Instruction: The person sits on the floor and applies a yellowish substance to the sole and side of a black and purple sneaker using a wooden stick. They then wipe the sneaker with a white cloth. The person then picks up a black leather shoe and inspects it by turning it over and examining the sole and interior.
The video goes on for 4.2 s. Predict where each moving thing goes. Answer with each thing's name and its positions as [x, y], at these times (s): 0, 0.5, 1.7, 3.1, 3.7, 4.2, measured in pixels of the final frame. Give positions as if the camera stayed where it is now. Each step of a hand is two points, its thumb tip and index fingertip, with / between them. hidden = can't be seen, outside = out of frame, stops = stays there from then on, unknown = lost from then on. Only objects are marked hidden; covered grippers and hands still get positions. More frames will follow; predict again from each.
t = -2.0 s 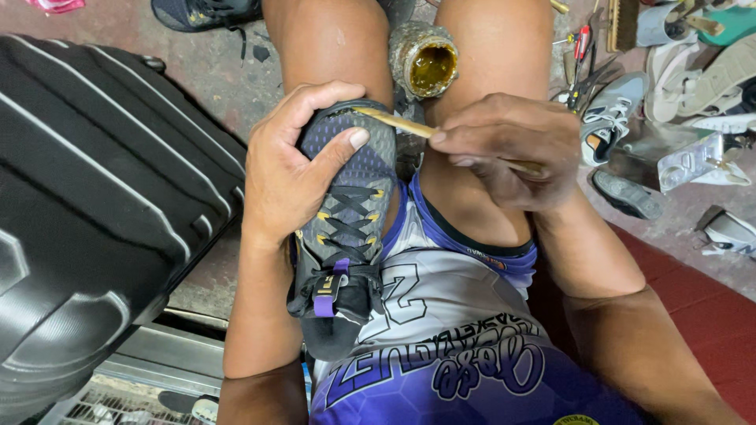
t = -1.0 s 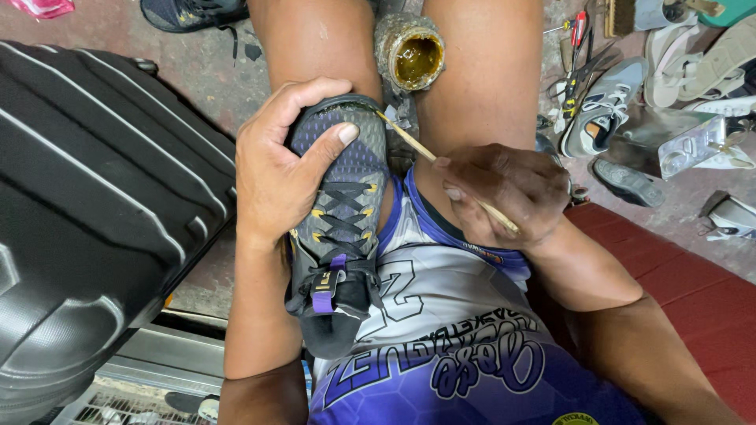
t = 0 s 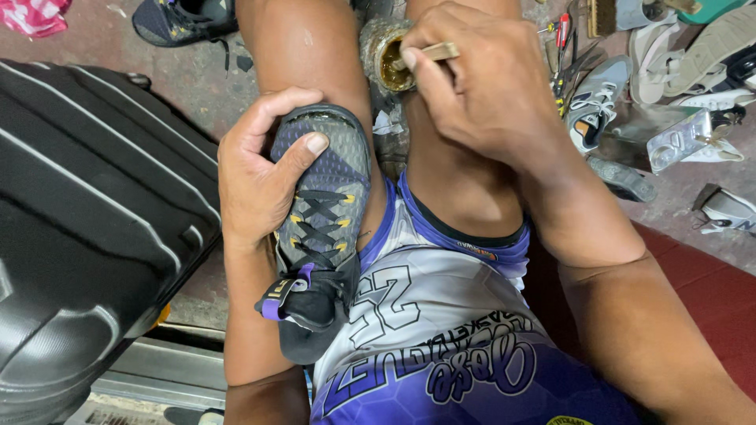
wooden glue stick: [425, 56] [513, 111] [428, 166] [420, 122] [388, 89] [409, 111]
left hand: [325, 139]/[313, 102] [326, 141]/[314, 103] [335, 136]/[322, 98] [337, 145]/[323, 106] [338, 147]/[323, 107] [333, 141]/[317, 101]
right hand: [423, 54]/[423, 56] [530, 120]/[529, 99] [430, 169]/[427, 161] [420, 122]/[423, 120] [401, 81]/[387, 89] [414, 109]/[418, 105]

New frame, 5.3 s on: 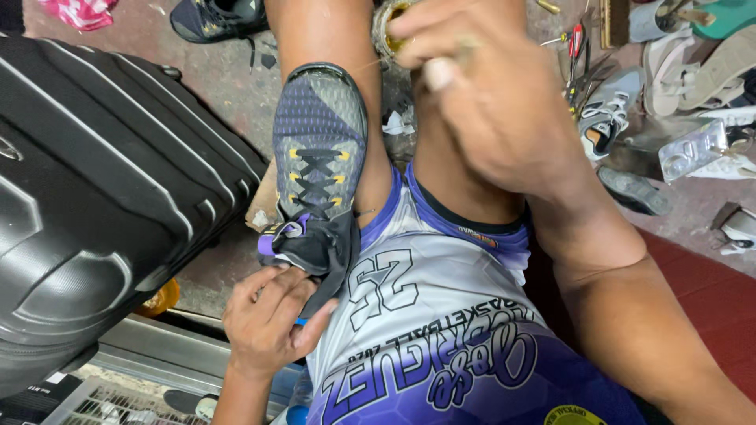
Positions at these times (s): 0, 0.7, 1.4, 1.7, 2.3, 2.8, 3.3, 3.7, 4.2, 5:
black and purple sneaker: [315, 189] [329, 183] [327, 178] [322, 179] [220, 183] [291, 164] [279, 186] [274, 188] [289, 171] [277, 185]
wooden glue stick: [455, 50] [370, 28] [369, 34] [387, 48] [538, 42] [503, 100] [481, 60] [453, 53] [458, 45] [572, 129]
left hand: [332, 295]/[310, 283] [341, 293]/[320, 279] [343, 291]/[320, 278] [340, 294]/[318, 279] [287, 229]/[215, 222] [359, 213]/[341, 198] [372, 277]/[317, 225] [354, 286]/[306, 231] [344, 259]/[322, 208] [323, 251]/[335, 223]
right hand: [447, 71]/[429, 60] [365, 49]/[368, 32] [355, 63]/[358, 44] [381, 72]/[367, 45] [670, 72]/[600, 57] [537, 99]/[491, 71] [480, 60]/[481, 59] [463, 54]/[455, 47] [459, 34]/[455, 40] [649, 112]/[615, 97]

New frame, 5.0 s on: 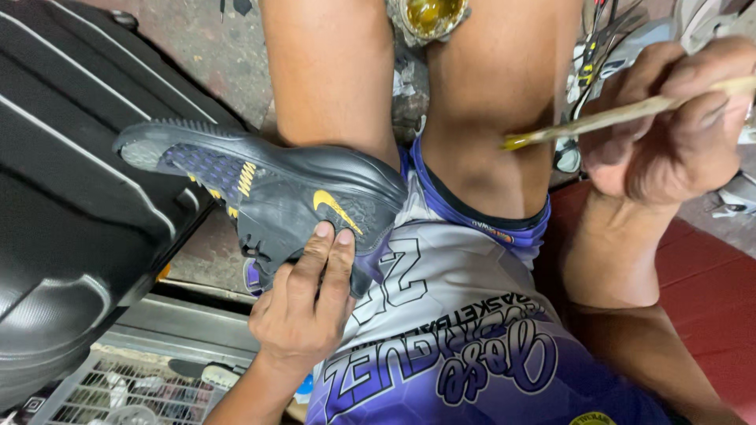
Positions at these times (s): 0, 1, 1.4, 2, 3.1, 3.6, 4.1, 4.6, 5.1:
wooden glue stick: [626, 113] [462, 180] [466, 191] [447, 203] [462, 221] [510, 236] [443, 224] [458, 219] [424, 201]
left hand: [329, 260]/[341, 230] [370, 248]/[345, 182] [374, 250]/[346, 178] [375, 241]/[347, 171] [363, 249]/[350, 187] [358, 251]/[349, 190] [354, 246]/[347, 196] [364, 244]/[339, 197] [345, 249]/[347, 203]
right hand: [733, 97]/[689, 75] [480, 198]/[468, 173] [473, 201]/[468, 190] [454, 219]/[443, 198] [456, 233]/[451, 214] [490, 247]/[484, 224] [441, 239]/[439, 223] [457, 246]/[456, 225] [435, 216]/[419, 204]

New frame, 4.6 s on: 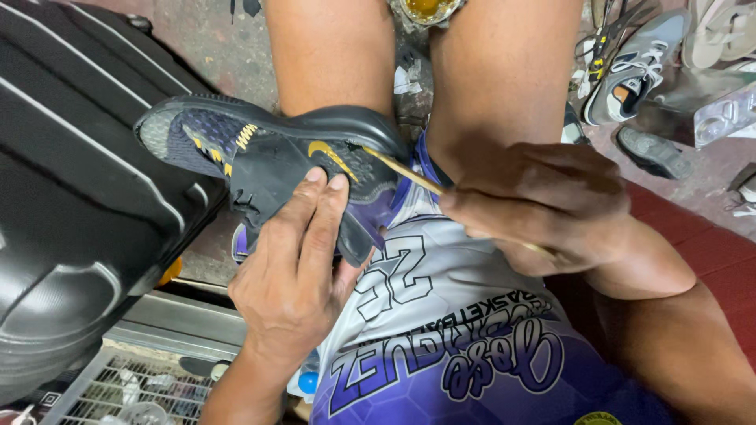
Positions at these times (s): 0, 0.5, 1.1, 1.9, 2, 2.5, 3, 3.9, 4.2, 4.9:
wooden glue stick: [456, 198] [421, 181] outside [464, 168] [453, 170] [413, 176] [431, 181] [569, 47] outside [472, 172]
left hand: [363, 227]/[336, 178] [344, 232]/[344, 184] [329, 265]/[343, 204] [332, 232]/[339, 187] [334, 229]/[339, 184] [336, 236]/[345, 183] [331, 229]/[338, 175] [335, 225]/[345, 178] [336, 234]/[347, 184] [338, 238]/[352, 178]
right hand: [455, 226]/[454, 204] [433, 197]/[416, 183] outside [495, 187]/[479, 163] [477, 184]/[468, 165] [413, 194]/[394, 179] [435, 197]/[426, 179] [568, 69]/[545, 56] outside [485, 174]/[480, 171]

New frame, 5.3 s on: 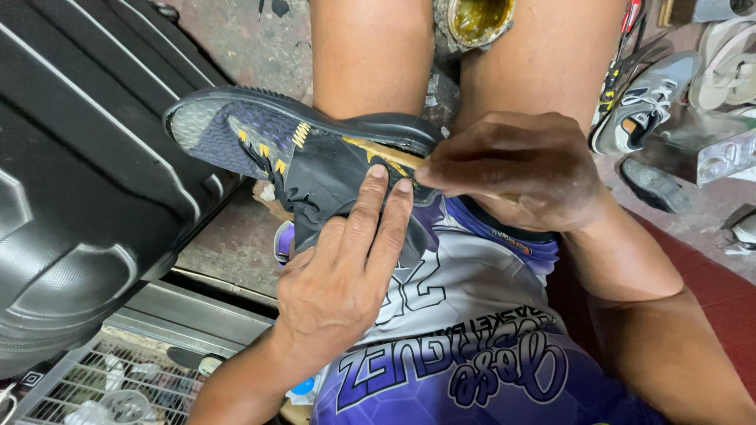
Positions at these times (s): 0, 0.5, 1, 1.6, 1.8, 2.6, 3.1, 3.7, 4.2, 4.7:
wooden glue stick: [425, 165] [441, 174] [621, 51] [523, 148] [501, 183] [477, 173] [433, 160] [429, 146] [465, 171] [481, 204]
left hand: [373, 238]/[395, 181] [373, 235]/[387, 177] [365, 237]/[385, 186] [363, 243]/[384, 177] [365, 242]/[387, 176] [363, 232]/[381, 173] [369, 237]/[389, 174] [371, 226]/[386, 167] [369, 227]/[389, 167] [370, 219]/[377, 154]
right hand: [444, 180]/[432, 173] [441, 185]/[434, 174] [648, 49]/[620, 39] [591, 138]/[556, 132] [527, 197]/[509, 177] [495, 185]/[480, 173] [459, 173]/[436, 164] [459, 166]/[437, 147] [477, 183]/[465, 172] [477, 206]/[475, 199]

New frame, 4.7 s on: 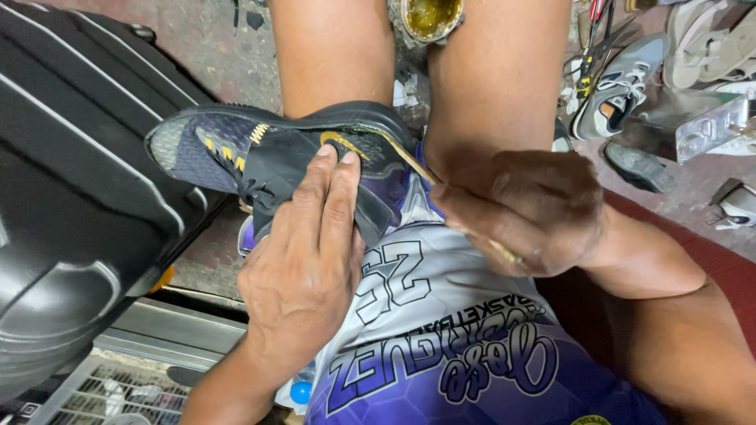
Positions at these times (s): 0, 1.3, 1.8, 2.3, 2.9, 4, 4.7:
black and purple sneaker: [281, 159] [281, 174] [279, 175] [282, 171] [280, 164] stops
wooden glue stick: [449, 196] [445, 231] [536, 109] [551, 34] [466, 200] [403, 172] [394, 177]
left hand: [345, 218]/[345, 154] [323, 240]/[349, 207] [329, 251]/[342, 196] [337, 242]/[343, 173] [350, 235]/[356, 171] [354, 234]/[372, 186] [357, 239]/[374, 185]
right hand: [447, 198]/[442, 191] [448, 243]/[451, 235] [545, 123]/[534, 118] [573, 89]/[545, 98] [479, 206]/[472, 198] [412, 186]/[393, 175] [402, 189]/[391, 178]

